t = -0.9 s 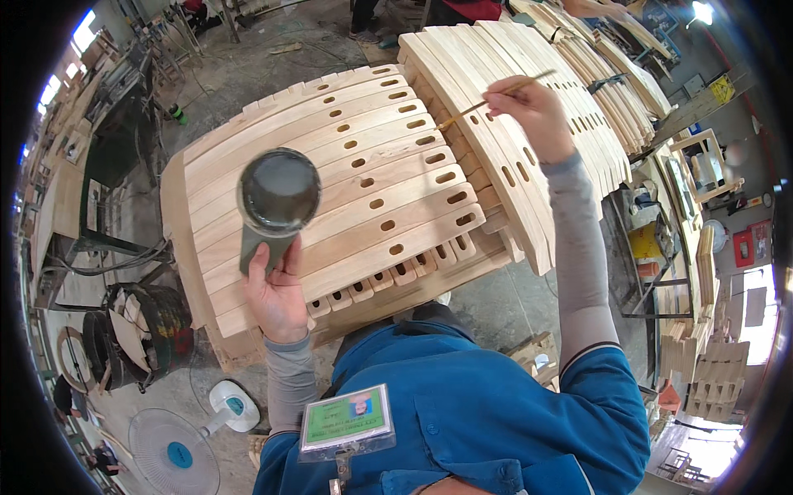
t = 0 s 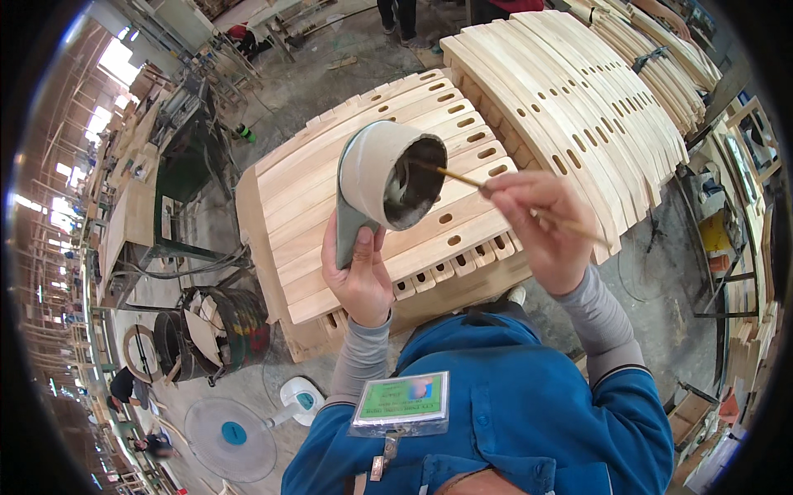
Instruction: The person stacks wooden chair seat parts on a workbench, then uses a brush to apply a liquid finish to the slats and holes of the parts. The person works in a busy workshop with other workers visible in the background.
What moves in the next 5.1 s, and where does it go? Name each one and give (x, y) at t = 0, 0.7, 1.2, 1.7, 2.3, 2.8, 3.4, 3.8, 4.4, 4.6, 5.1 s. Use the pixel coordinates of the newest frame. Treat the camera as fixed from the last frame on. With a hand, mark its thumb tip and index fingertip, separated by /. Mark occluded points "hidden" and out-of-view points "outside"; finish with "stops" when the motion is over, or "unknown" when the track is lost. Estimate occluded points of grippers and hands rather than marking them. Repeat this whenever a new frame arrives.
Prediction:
beige cup with gray-green handle: (385, 183) (378, 174) (370, 174) (380, 169) (340, 194) (342, 194) (345, 194) (374, 188) (387, 180) (378, 177) (354, 177)
thin wooden-handled brush: (511, 199) (506, 193) (498, 228) (499, 229) (544, 108) (499, 120) (501, 114) (496, 144) (489, 215) (474, 257) (482, 220)
left hand: (359, 235)/(336, 205) (348, 230)/(321, 199) (343, 229)/(311, 198) (349, 230)/(316, 200) (331, 236)/(313, 219) (330, 238)/(310, 222) (332, 238)/(316, 222) (349, 230)/(351, 216) (352, 229)/(346, 205) (348, 232)/(338, 206) (328, 229)/(321, 208)
right hand: (501, 204)/(510, 197) (509, 198)/(519, 193) (506, 235)/(517, 224) (507, 236)/(518, 227) (542, 95)/(545, 103) (488, 117)/(497, 118) (495, 108)/(501, 109) (499, 137)/(500, 130) (486, 217)/(495, 212) (481, 258)/(487, 254) (505, 213)/(512, 208)

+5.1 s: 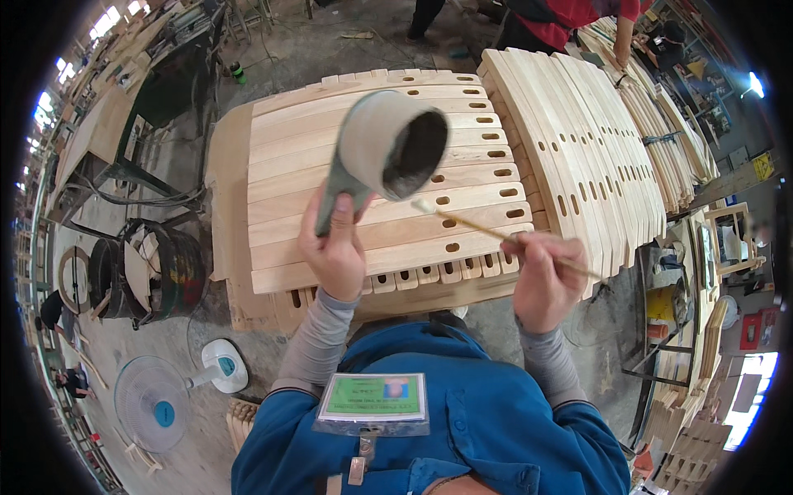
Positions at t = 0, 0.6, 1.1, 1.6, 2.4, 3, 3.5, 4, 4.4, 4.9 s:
beige cup with gray-green handle: (387, 151) (327, 157) (254, 169) (218, 214) (236, 183) (312, 145) (610, 330) (631, 369) (653, 346) (689, 311)
thin wooden-handled brush: (508, 239) (460, 147) (499, 144) (532, 177) (530, 166) (605, 256) (633, 394) (636, 421) (658, 388) (696, 355)
left hand: (339, 198)/(335, 171) (307, 206)/(309, 188) (240, 222)/(251, 202) (210, 250)/(233, 232) (209, 217)/(232, 205) (273, 196)/(286, 183) (609, 328)/(593, 328) (633, 362)/(624, 360) (655, 337)/(648, 336) (691, 299)/(685, 299)
right hand: (532, 239)/(540, 237) (452, 139)/(464, 138) (497, 140)/(500, 138) (549, 190)/(541, 178) (547, 176)/(537, 166) (607, 261)/(602, 254) (632, 393)/(632, 391) (635, 422)/(635, 422) (658, 389)/(658, 389) (696, 352)/(696, 355)

